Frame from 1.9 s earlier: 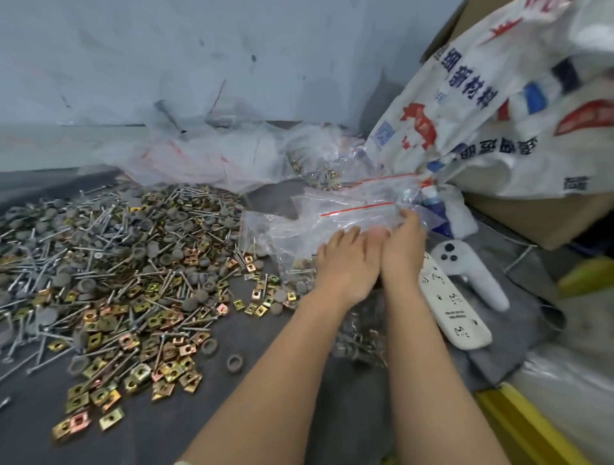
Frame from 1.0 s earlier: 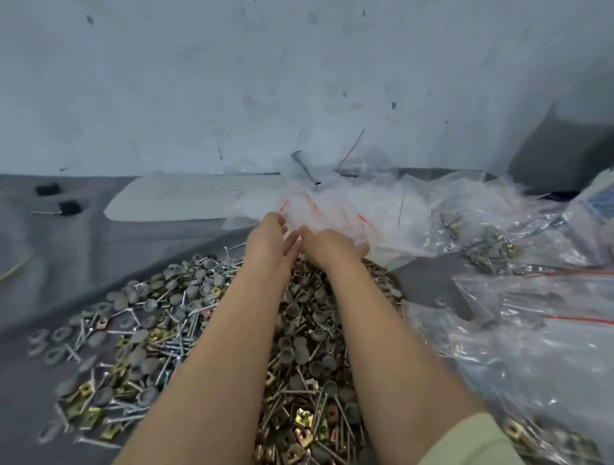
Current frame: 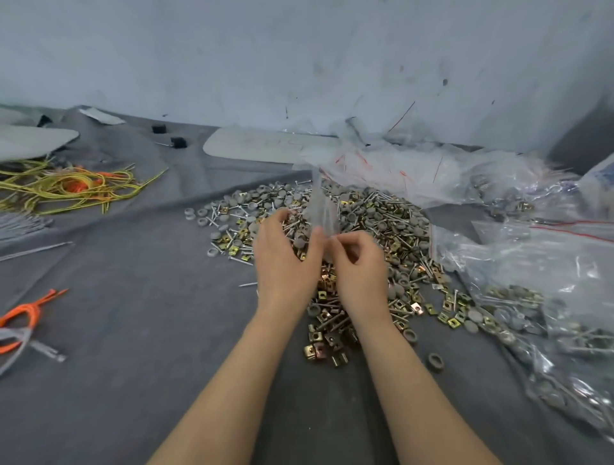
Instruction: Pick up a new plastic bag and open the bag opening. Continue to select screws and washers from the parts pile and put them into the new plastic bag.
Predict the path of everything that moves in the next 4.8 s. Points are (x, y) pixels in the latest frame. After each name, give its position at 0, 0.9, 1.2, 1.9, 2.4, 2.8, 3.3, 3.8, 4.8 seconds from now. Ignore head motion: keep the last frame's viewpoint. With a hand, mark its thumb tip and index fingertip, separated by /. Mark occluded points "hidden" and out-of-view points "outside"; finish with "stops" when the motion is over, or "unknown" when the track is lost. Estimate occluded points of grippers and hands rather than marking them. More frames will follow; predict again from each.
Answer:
clear zip bag with red stripe: (321, 206) (315, 212) (319, 207) (292, 203) (339, 217) (304, 211) (304, 202) (301, 216) (275, 288)
left hand: (316, 227)/(292, 211) (318, 230)/(320, 231) (314, 232)/(319, 229) (314, 228)/(311, 229) (328, 218)/(315, 206) (331, 219)/(340, 214) (314, 204)/(339, 205) (297, 183)/(209, 176) (351, 278)/(310, 201)
right hand: (328, 234)/(329, 241) (319, 236)/(311, 236) (323, 235)/(319, 237) (333, 225)/(322, 217) (382, 204)/(335, 203) (365, 206)/(304, 207) (382, 198)/(312, 196) (365, 198)/(326, 207) (374, 259)/(365, 237)

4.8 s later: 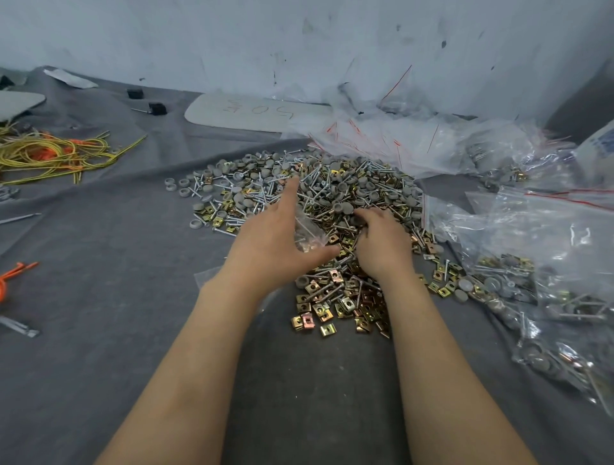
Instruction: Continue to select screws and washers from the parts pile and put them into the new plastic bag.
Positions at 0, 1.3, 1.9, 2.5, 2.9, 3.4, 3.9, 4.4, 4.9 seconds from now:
clear zip bag with red stripe: (261, 259) (260, 258) (223, 248) (238, 251) (253, 253) (234, 245) (244, 237) (240, 242) (240, 244)
round gray plastic washer: (301, 282) (301, 282) (301, 282) (301, 282) (301, 282) (296, 279) (302, 192) hidden hidden
left hand: (341, 247)/(297, 166) (330, 248)/(302, 180) (294, 223)/(258, 166) (309, 236)/(279, 176) (319, 244)/(299, 184) (298, 214)/(262, 163) (305, 214)/(275, 164) (302, 219)/(270, 169) (307, 222)/(276, 171)
right hand: (365, 230)/(356, 207) (324, 210)/(322, 206) (293, 248)/(301, 241) (314, 244)/(314, 244) (300, 213)/(295, 214) (287, 271)/(288, 268) (301, 186)/(306, 184) (303, 216)/(302, 204) (307, 194)/(315, 193)

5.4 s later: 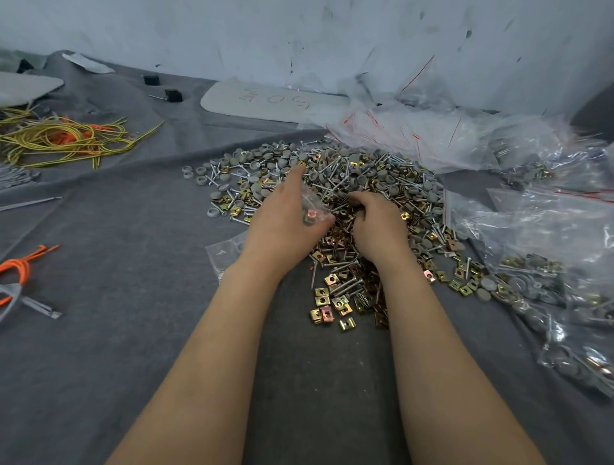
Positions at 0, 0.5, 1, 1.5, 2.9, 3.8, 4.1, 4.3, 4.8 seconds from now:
clear zip bag with red stripe: (266, 233) (272, 233) stops
left hand: (336, 217)/(303, 158) (343, 224)/(316, 167) (346, 225)/(319, 166) (349, 225)/(323, 166) (348, 224)/(321, 165) (347, 223)/(319, 167) (351, 227)/(326, 170) (351, 228)/(326, 170) (347, 223)/(320, 169)
right hand: (362, 208)/(351, 188) (357, 189)/(366, 186) (373, 206)/(368, 198) (377, 195)/(383, 198) (331, 185)/(322, 198) (357, 199)/(360, 199) (353, 200)/(348, 195) (336, 201)/(333, 197) (344, 243)/(347, 245)

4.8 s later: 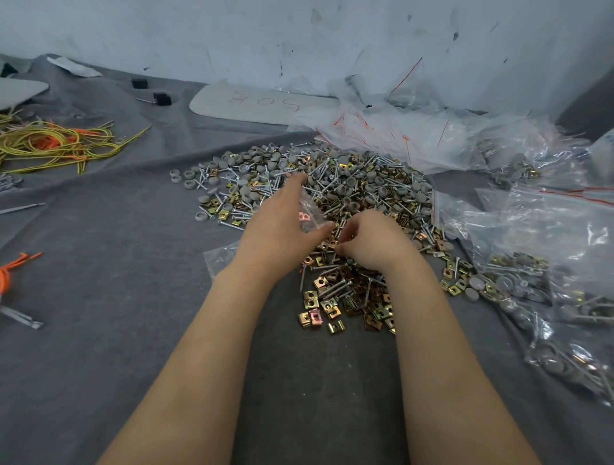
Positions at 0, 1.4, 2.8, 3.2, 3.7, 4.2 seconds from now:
left hand: (335, 225)/(308, 171) (338, 227)/(310, 172) (333, 223)/(305, 171) (333, 220)/(301, 168) (331, 222)/(305, 171) (325, 213)/(292, 163)
right hand: (334, 245)/(337, 247) (333, 198)/(336, 198) (337, 208)/(329, 205) (323, 238)/(325, 233) (319, 200)/(311, 195) (309, 239)/(322, 236)

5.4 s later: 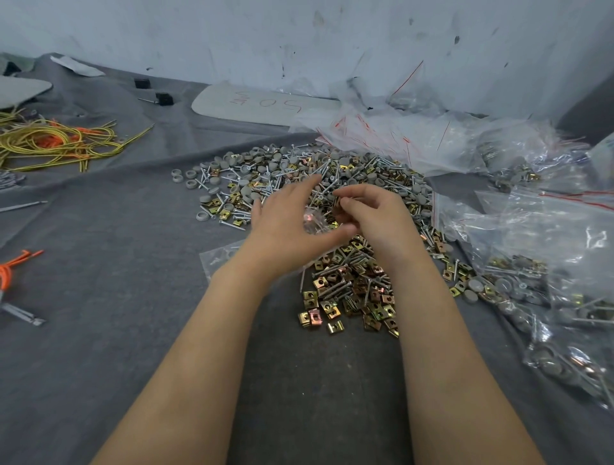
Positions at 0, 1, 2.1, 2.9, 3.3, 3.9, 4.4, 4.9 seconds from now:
clear zip bag with red stripe: (261, 249) (261, 249) (261, 249) (269, 206) (238, 159) (289, 220) (244, 194) (269, 226)
long silver screw: hidden hidden hidden hidden (255, 289) (254, 289) (252, 289) (318, 203)
left hand: (355, 229)/(321, 170) (337, 205)/(337, 181) (334, 205)/(329, 156) (316, 162)/(276, 140) (265, 106)/(218, 85) (345, 208)/(321, 171) (261, 126)/(237, 116) (318, 198)/(296, 168)
right hand: (342, 200)/(332, 192) (327, 194)/(329, 191) (333, 197)/(335, 203) (347, 227)/(349, 225) (362, 199)/(364, 200) (343, 171)/(340, 171) (258, 286)/(263, 268) (317, 204)/(323, 201)

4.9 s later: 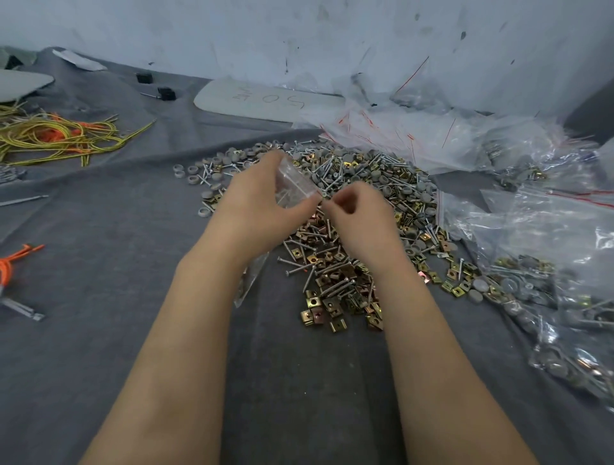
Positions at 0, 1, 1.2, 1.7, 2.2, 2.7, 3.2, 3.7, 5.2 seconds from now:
clear zip bag with red stripe: (272, 222) (267, 214) (268, 214) (286, 218) (273, 213) (286, 217) (275, 213) (285, 217) (296, 200)
long silver screw: (298, 269) (298, 269) (298, 269) (298, 269) (297, 271) (320, 177) hidden hidden hidden
long silver screw: (290, 262) (290, 262) (290, 262) (290, 262) (290, 262) (290, 262) (284, 264) (345, 184) hidden
left hand: (322, 195)/(299, 164) (311, 171)/(283, 140) (313, 174)/(287, 145) (335, 201)/(316, 169) (317, 174)/(288, 142) (336, 200)/(314, 155) (320, 174)/(292, 145) (336, 188)/(307, 150) (338, 183)/(294, 125)
right hand: (320, 200)/(327, 198) (295, 248)/(306, 244) (304, 243)/(306, 243) (325, 157)/(312, 181) (287, 276)/(294, 270) (325, 169)/(326, 168) (283, 262)/(292, 258) (349, 171)/(344, 172) (323, 131)/(309, 162)

